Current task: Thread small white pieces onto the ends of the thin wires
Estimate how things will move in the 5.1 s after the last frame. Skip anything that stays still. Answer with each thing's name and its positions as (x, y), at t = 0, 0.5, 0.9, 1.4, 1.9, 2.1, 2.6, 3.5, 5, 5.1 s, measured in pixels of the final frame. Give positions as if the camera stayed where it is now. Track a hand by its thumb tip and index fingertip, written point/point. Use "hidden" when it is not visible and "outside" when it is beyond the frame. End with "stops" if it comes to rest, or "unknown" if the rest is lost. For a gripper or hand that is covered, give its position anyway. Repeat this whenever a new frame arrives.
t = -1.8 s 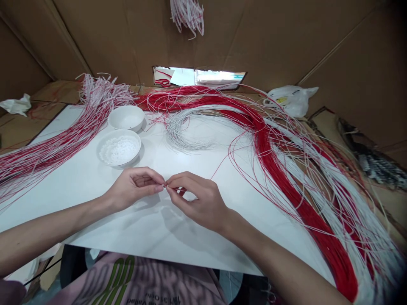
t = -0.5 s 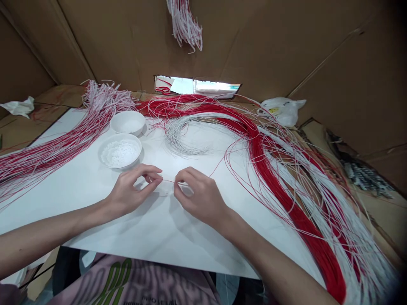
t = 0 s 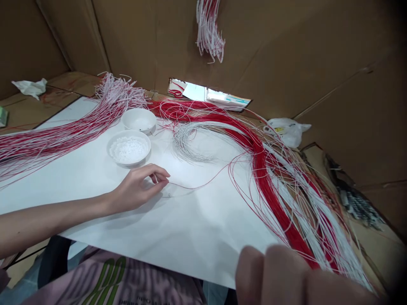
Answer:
thin red wire: (203, 186) (204, 188) (219, 179) (224, 184) (224, 181) (223, 178) (222, 181) (220, 183) stops
left hand: (166, 183)/(169, 179) (166, 186)/(171, 182) (168, 185)/(170, 184) (168, 189)/(173, 190) (170, 190)/(175, 193) (169, 185)/(171, 185) (169, 188)/(171, 186) (170, 191)/(169, 187) stops
right hand: (227, 278)/outside (207, 259)/(204, 274) (174, 188)/(172, 189) (184, 180)/(182, 182) (183, 182)/(182, 185) (183, 184)/(181, 187) (182, 192)/(178, 195) (179, 193)/(173, 197) (177, 192)/(172, 193) (176, 191)/(173, 192)

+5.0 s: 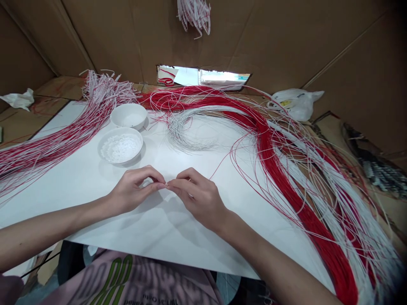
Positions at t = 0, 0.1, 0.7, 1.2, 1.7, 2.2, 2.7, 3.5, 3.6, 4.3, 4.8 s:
thin red wire: (216, 169) (216, 170) (217, 158) (217, 159) (221, 165) (223, 164) (223, 167) (221, 168) (221, 168) (220, 168) (217, 170)
small white piece: (167, 184) (169, 185) (182, 175) hidden hidden hidden hidden hidden hidden hidden hidden
small white piece: hidden hidden hidden hidden hidden (175, 187) (170, 180) stops
left hand: (163, 184)/(164, 184) (164, 184)/(166, 184) (160, 172)/(159, 173) (158, 169)/(158, 170) (171, 187)/(175, 182) (171, 186)/(175, 189) (164, 181)/(165, 178) (164, 182)/(165, 178) (163, 183)/(165, 178) (164, 184)/(166, 180) (166, 184)/(166, 182)
right hand: (172, 185)/(168, 187) (171, 185)/(168, 186) (186, 179)/(182, 175) (178, 178)/(178, 172) (185, 172)/(181, 176) (181, 174)/(181, 177) (179, 186)/(176, 189) (179, 186)/(176, 189) (179, 187)/(176, 189) (178, 186)/(175, 189) (177, 188)/(171, 192)

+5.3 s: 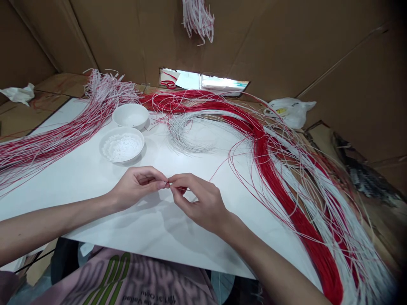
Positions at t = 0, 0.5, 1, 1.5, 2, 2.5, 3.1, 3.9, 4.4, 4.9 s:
thin red wire: (216, 171) (215, 171) (214, 168) (217, 172) (216, 175) (217, 166) (190, 165) (189, 163) (189, 163) (184, 168)
thin white wire: hidden hidden hidden hidden hidden (167, 180) (176, 170) (176, 171) (177, 170) (174, 173)
small white piece: (169, 182) (169, 185) (175, 176) hidden hidden hidden hidden hidden hidden hidden
left hand: (166, 184)/(167, 183) (165, 184)/(167, 185) (154, 165)/(155, 166) (159, 177)/(166, 171) (162, 183)/(169, 177) (160, 172)/(162, 173) (163, 174)/(163, 173) (160, 177)/(164, 180) (162, 179)/(166, 174) (160, 175)/(164, 172)
right hand: (177, 189)/(172, 193) (172, 188)/(168, 187) (181, 181)/(173, 179) (170, 185)/(163, 179) (169, 188)/(160, 184) (183, 183)/(178, 172) (194, 165)/(192, 166) (197, 162)/(193, 165) (196, 163)/(193, 166) (190, 168)/(188, 172)

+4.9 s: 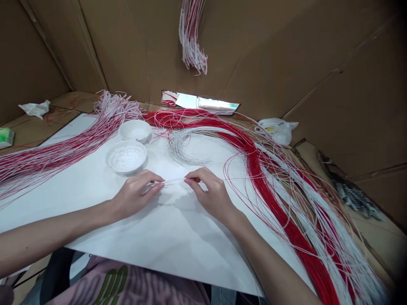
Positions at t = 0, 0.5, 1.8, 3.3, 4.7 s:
thin red wire: (183, 179) (185, 176) (185, 175) (181, 181) (218, 190)
thin white wire: (174, 184) (175, 182) (175, 182) (171, 186) (170, 192)
left hand: (161, 185)/(164, 183) (160, 186)/(163, 187) (160, 187)/(163, 181) (160, 187)/(163, 185) (164, 193)/(171, 191)
right hand: (188, 179)/(186, 183) (192, 176)/(190, 180) (190, 177)/(190, 179) (185, 182)/(184, 185) (174, 192)/(174, 196)

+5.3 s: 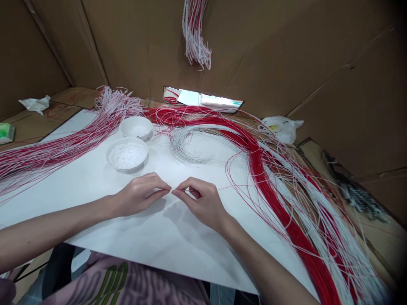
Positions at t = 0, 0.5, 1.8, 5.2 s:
thin red wire: (221, 188) (219, 193) (231, 217) (86, 138)
thin white wire: (171, 191) (161, 174) (164, 171) hidden
left hand: (164, 192)/(172, 191) (169, 192)/(172, 199) (171, 192)/(165, 202) unknown
right hand: (174, 191)/(177, 194) (175, 194)/(173, 198) (167, 198)/(166, 189) (106, 98)/(111, 97)

